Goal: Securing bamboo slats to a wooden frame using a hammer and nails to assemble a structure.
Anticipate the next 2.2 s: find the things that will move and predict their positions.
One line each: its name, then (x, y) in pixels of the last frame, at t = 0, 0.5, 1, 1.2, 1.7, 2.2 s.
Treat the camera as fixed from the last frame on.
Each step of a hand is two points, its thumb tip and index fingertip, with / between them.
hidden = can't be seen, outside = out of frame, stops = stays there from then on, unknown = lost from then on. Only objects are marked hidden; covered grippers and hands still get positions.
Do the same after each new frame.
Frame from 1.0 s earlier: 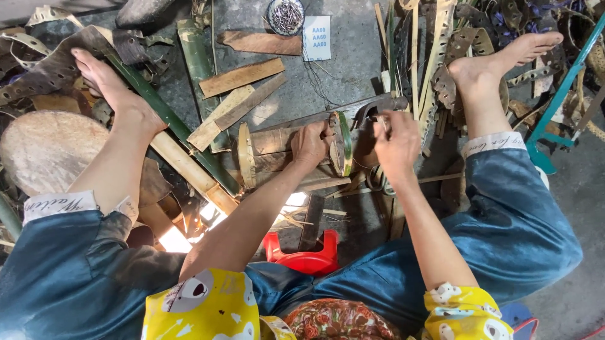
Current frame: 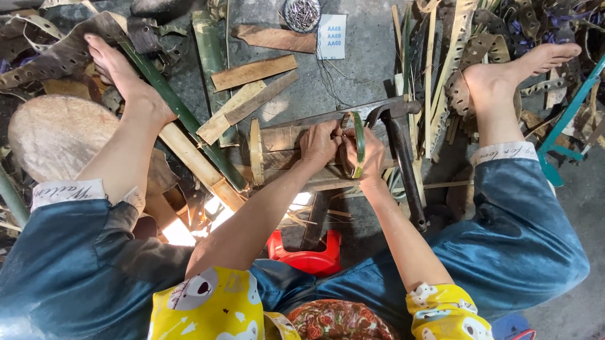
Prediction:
claw hammer with dark handle: (402, 153) (402, 153) (402, 150) (404, 147) (380, 170) (379, 167)
right hand: (343, 136)/(346, 135) (342, 136)/(346, 136) (384, 138)/(403, 127) (395, 135)/(402, 133) (378, 146)/(369, 157) (373, 144)/(368, 149)

